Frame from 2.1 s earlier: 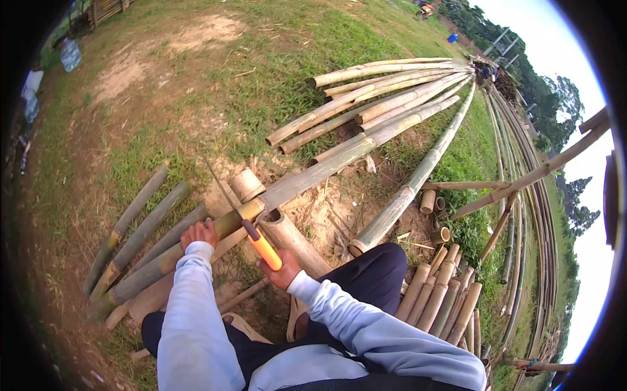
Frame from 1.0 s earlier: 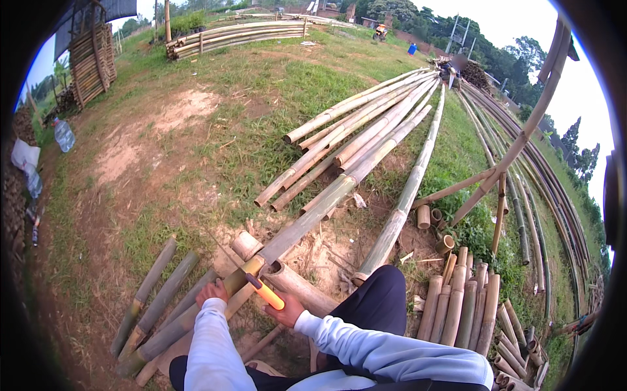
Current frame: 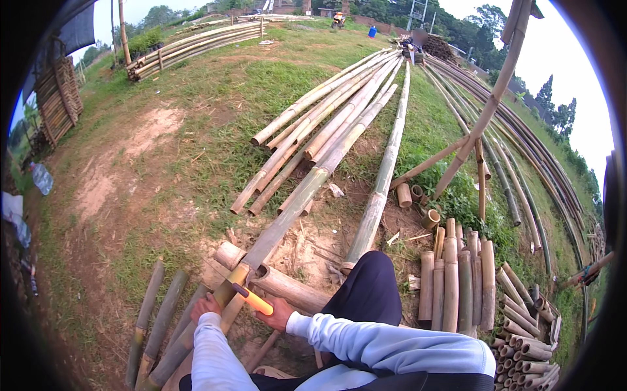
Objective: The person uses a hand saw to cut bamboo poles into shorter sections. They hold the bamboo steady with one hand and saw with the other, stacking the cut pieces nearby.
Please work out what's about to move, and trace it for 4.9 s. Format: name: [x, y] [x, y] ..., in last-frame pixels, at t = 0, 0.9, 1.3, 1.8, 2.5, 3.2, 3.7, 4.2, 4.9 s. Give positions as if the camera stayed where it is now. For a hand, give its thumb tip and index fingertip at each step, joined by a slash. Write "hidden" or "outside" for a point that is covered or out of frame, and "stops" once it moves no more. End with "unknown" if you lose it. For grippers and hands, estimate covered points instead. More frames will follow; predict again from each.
hand saw with orange handle: [238, 287] [239, 287] [240, 287] [238, 287] [241, 289] [280, 316] [286, 320] [290, 320] [281, 314]
right hand: [256, 315]/[259, 308] [255, 314]/[262, 308] [258, 315]/[261, 308] [254, 314]/[259, 308] [261, 316]/[264, 310] [313, 346]/[315, 342] [327, 347]/[323, 344] [333, 354]/[327, 343] [312, 340]/[313, 337]

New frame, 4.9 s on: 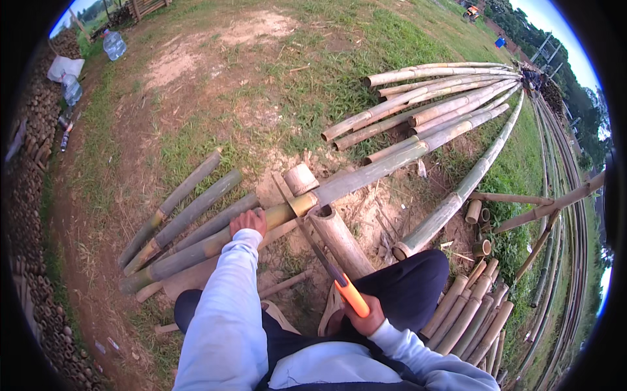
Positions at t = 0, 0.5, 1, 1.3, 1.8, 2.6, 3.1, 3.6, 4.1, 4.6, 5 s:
hand saw with orange handle: [327, 264] [337, 278] [340, 283] [301, 214] [302, 212] [337, 277] [327, 258] [310, 235] [300, 218] [300, 218] [308, 229]
long bamboo pole: [416, 150] [393, 163] [394, 164] [402, 165] [404, 164] [393, 162] stops
short green-yellow bamboo section: [201, 251] [206, 248] [208, 247] [207, 243] [207, 243] [207, 247] [207, 248] [209, 249] stops
right hand: [341, 305]/[343, 302] [352, 326]/[354, 319] [357, 329]/[358, 325] [309, 257]/[316, 260] [314, 258]/[318, 257] [354, 326]/[356, 319] [343, 306]/[343, 301] [322, 277]/[328, 275] [312, 261]/[318, 261] [308, 259]/[316, 262] [319, 268]/[326, 271]

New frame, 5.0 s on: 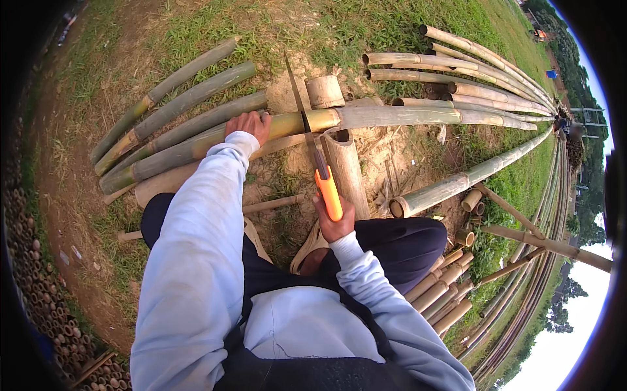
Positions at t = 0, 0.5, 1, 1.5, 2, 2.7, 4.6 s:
hand saw with orange handle: [315, 152] [330, 169] [371, 155] [458, 164] [473, 180] [468, 159] [453, 170]
long bamboo pole: [445, 115] [435, 105] [435, 105] [445, 115] [445, 117] [370, 119] [363, 119]
short green-yellow bamboo section: [196, 148] [186, 148] [175, 140] [167, 99] stops
left hand: [265, 116]/[254, 124] [250, 107]/[242, 116] [257, 77]/[251, 72] [309, 104]/[295, 118] [308, 116]/[301, 120] [131, 159]/[137, 161] [295, 149]/[287, 119]
right hand: [315, 199]/[322, 204] [335, 241]/[339, 240] [364, 232]/[369, 227] [435, 226]/[431, 223] [450, 242]/[446, 239] [449, 234]/[441, 233] [435, 248]/[430, 243]

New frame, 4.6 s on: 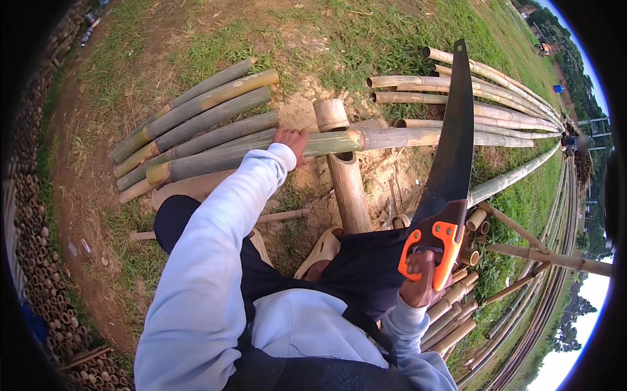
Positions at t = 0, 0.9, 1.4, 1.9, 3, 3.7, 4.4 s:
hand saw with orange handle: [447, 178] [387, 163] [386, 159] [392, 155] [369, 168] [334, 170] [330, 165]
long bamboo pole: [372, 139] [318, 138] [350, 133] stops
thin bamboo measuring stick: [265, 218] [265, 218] [194, 229] [167, 190] [216, 148] [221, 150] [213, 153]
left hand: [305, 163]/[299, 134] [176, 168]/[170, 166] [223, 228]/[223, 218] [188, 180]/[189, 158] [217, 154]/[213, 135] [227, 163]/[234, 130] [257, 160]/[251, 137]
right hand: [431, 253]/[426, 248] [395, 243]/[389, 245] [402, 240]/[398, 238] [405, 236]/[398, 243] [376, 230]/[376, 235] [337, 221]/[339, 217] [331, 219]/[334, 221]

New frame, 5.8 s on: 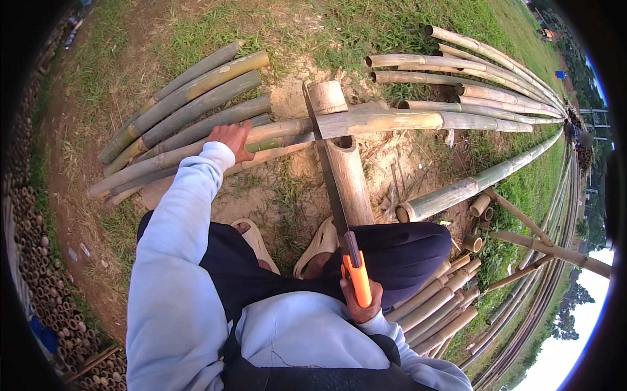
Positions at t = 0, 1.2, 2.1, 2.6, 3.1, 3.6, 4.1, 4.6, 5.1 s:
hand saw with orange handle: [338, 210] [330, 159] [326, 137] [330, 165] [330, 171] [335, 190] [340, 217] [341, 217] [322, 135]
thin bamboo measuring stick: [198, 150] [198, 147] [251, 192] stops
left hand: [250, 154]/[243, 128] [252, 153]/[246, 126] [262, 120]/[247, 128] [259, 119]/[245, 131] [257, 120]/[245, 131] stops
right hand: [341, 271]/[342, 263] [333, 224]/[335, 224] [325, 198]/[328, 198] [332, 235]/[333, 232] [332, 239]/[333, 235] [337, 254]/[339, 249] [338, 277]/[340, 271] [340, 276]/[343, 267] [318, 190]/[325, 192]

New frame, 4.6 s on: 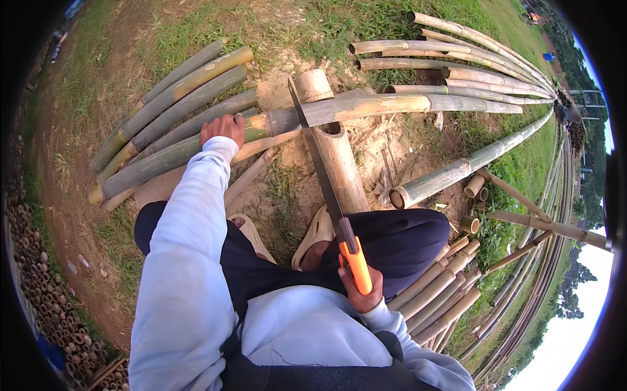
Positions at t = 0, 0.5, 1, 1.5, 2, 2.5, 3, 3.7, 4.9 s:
hand saw with orange handle: [334, 203] [309, 123] [308, 127] [320, 146] [327, 166] [338, 209] [335, 209] [325, 165] [308, 127]
long bamboo pole: [353, 107] [368, 104] [368, 105] [371, 110] [366, 109] [362, 108] [350, 107] stops
right hand: [338, 263]/[340, 254] [309, 178]/[316, 180] [304, 182]/[311, 176] [312, 202]/[318, 200] [330, 228]/[332, 226] [344, 271]/[347, 261] [341, 266]/[343, 259] [330, 224]/[333, 220] [314, 179]/[319, 183]

